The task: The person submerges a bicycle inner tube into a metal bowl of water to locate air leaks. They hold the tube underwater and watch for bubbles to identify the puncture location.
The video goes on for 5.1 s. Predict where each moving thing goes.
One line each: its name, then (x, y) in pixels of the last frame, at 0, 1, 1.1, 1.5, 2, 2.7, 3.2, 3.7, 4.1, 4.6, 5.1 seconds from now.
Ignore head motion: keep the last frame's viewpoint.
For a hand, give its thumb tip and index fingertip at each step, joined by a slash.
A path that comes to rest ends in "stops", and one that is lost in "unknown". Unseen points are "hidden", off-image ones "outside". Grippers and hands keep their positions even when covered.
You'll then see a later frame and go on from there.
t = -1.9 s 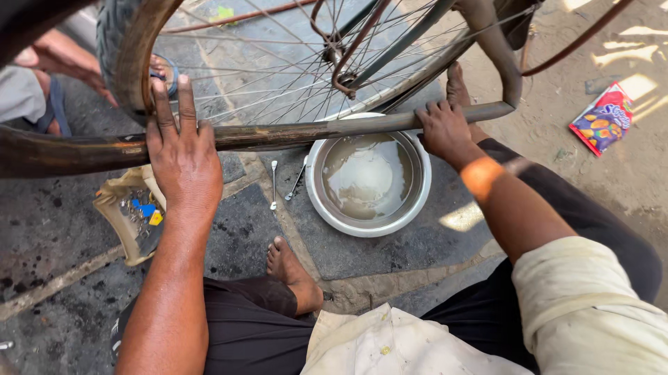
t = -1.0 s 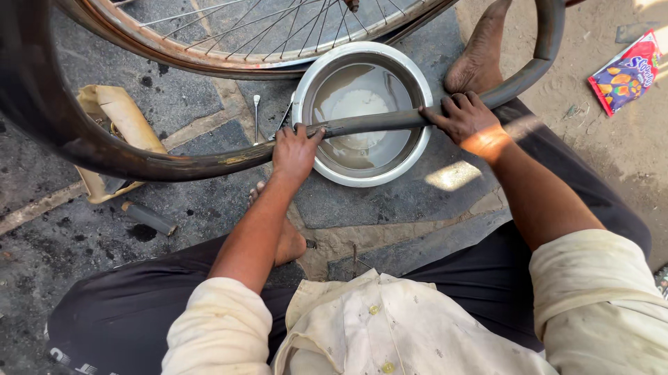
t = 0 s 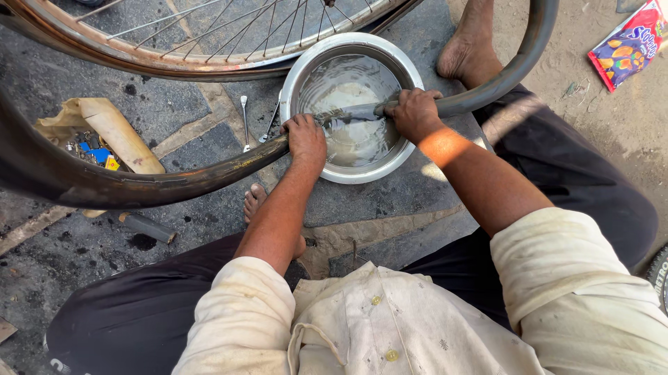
black bicycle inner tube: (353, 112) (352, 114) (352, 114) (345, 116) (330, 137) (355, 115) stops
left hand: (313, 143)/(310, 126) (311, 153)/(310, 127) (311, 152)/(311, 126) (302, 144)/(311, 128) (302, 158)/(326, 139) (316, 141)/(317, 128) (319, 152)/(314, 141) (316, 160)/(313, 140) (321, 153)/(319, 137) (326, 153)/(321, 134) (322, 149)/(318, 135)
right hand: (397, 116)/(387, 108) (402, 125)/(390, 109) (401, 123)/(390, 108) (398, 121)/(382, 108) (360, 127)/(347, 109) (401, 108)/(385, 101) (395, 114)/(395, 107) (399, 116)/(395, 109) (398, 109)/(395, 105) stops

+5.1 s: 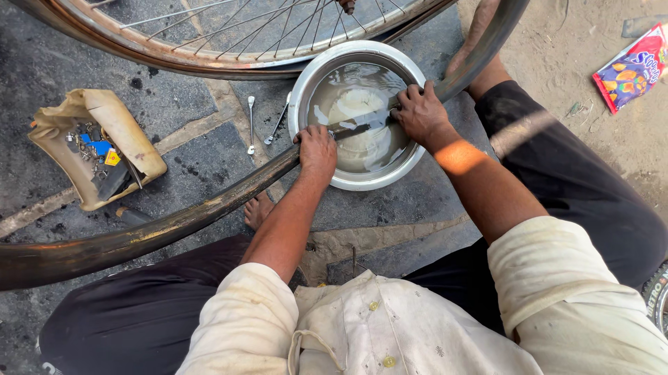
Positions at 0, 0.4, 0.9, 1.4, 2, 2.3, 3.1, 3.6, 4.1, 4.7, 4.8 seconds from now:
black bicycle inner tube: (360, 124) (360, 123) (353, 123) (346, 135) (344, 145) (347, 129) (341, 126) (334, 127) (336, 128) (357, 131) (356, 130)
left hand: (325, 154)/(322, 139) (320, 162)/(320, 141) (304, 156)/(315, 134) (297, 159)/(309, 135) (298, 172)/(304, 143) (295, 159)/(309, 134) (272, 154)/(285, 131) (266, 145)/(283, 128) (266, 144)/(286, 126) (297, 147)/(320, 130) (299, 142)/(318, 126)
right hand: (402, 119)/(399, 114) (403, 120)/(397, 114) (417, 68)/(412, 55) unknown

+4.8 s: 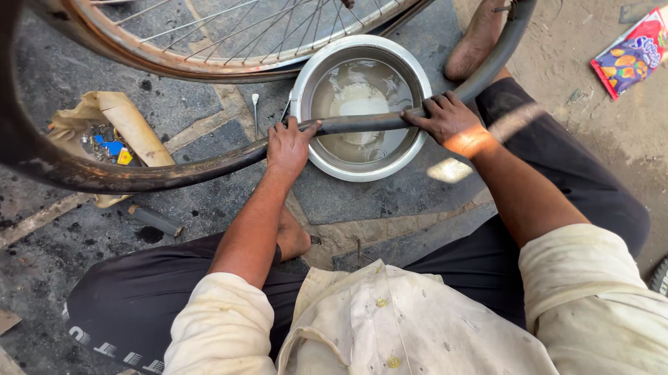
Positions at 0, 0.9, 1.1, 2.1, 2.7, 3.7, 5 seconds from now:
left hand: (301, 137)/(320, 121) (321, 133)/(317, 126) (321, 137)/(316, 128) (320, 141)/(315, 130) (320, 148)/(316, 129) stops
right hand: (419, 122)/(393, 110) (394, 128)/(394, 117) (399, 125)/(392, 116) (398, 134)/(394, 120) (400, 129)/(395, 120) (397, 130)/(393, 120) (417, 104)/(395, 97)

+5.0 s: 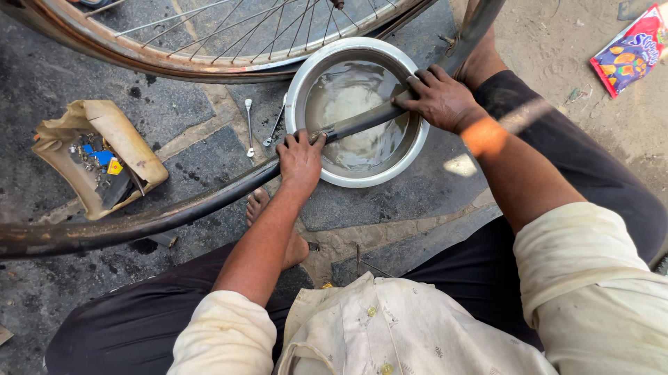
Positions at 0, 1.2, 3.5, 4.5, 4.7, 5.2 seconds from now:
black bicycle inner tube: (357, 123) (358, 122) (351, 131) (341, 120) (323, 123) (344, 126)
left hand: (313, 152)/(322, 135) (323, 158)/(322, 141) (300, 165)/(301, 137) (279, 163)/(307, 139) (265, 160)/(291, 136) (286, 158)/(310, 136)
right hand: (414, 105)/(391, 99) (392, 113)/(393, 106) outside outside outside unknown

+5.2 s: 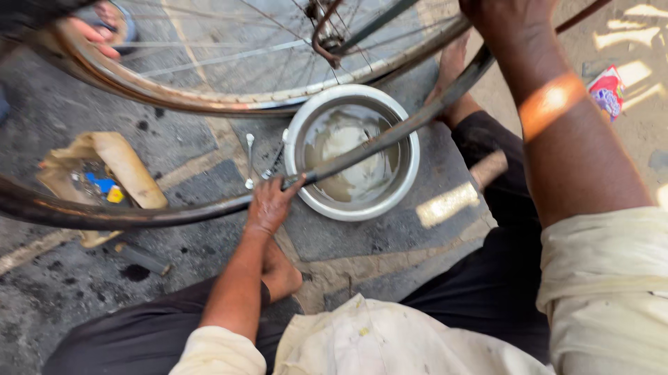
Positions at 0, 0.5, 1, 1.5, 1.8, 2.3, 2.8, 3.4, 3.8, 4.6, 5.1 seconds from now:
black bicycle inner tube: (339, 164) (342, 161) (348, 162) (352, 156) (352, 157) (352, 157) (352, 157) (353, 158) (354, 158) (352, 158) (345, 158)
left hand: (283, 192)/(307, 172) (285, 192)/(308, 171) (295, 178)/(308, 159) (307, 177)/(311, 152) (312, 174)/(307, 153) (306, 184)/(307, 161) (304, 183)/(306, 163) (300, 185)/(304, 165) (302, 183)/(304, 165) (304, 186)/(306, 165) (310, 183)/(310, 162)

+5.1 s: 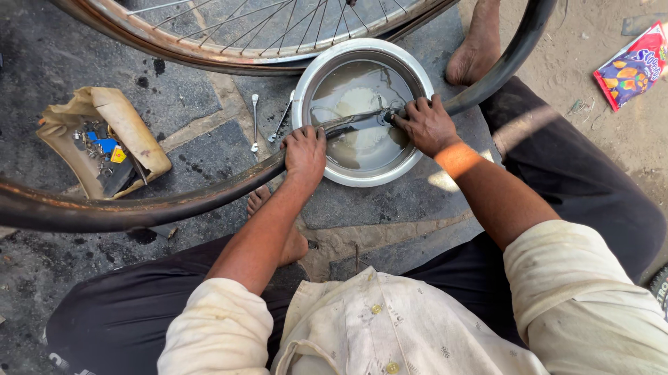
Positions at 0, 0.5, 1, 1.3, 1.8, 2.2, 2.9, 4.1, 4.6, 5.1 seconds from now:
black bicycle inner tube: (355, 122) (346, 135) (361, 115) (359, 116) (360, 116) (360, 117) (360, 115) (362, 122) (340, 124) (357, 113)
left hand: (318, 148)/(319, 126) (310, 167)/(330, 141) (322, 153)/(332, 136) (327, 151)/(333, 134) (332, 160)/(333, 136) (333, 163)/(333, 138) (331, 151)/(330, 141) (317, 165)/(334, 143) (284, 184)/(296, 156) (312, 164)/(324, 135)
right hand: (401, 126)/(389, 114) (384, 131)/(360, 126) (409, 98)/(385, 90) (401, 98)/(382, 93) (387, 101)/(383, 92) (387, 103)/(384, 92) (383, 98)/(379, 88) unknown

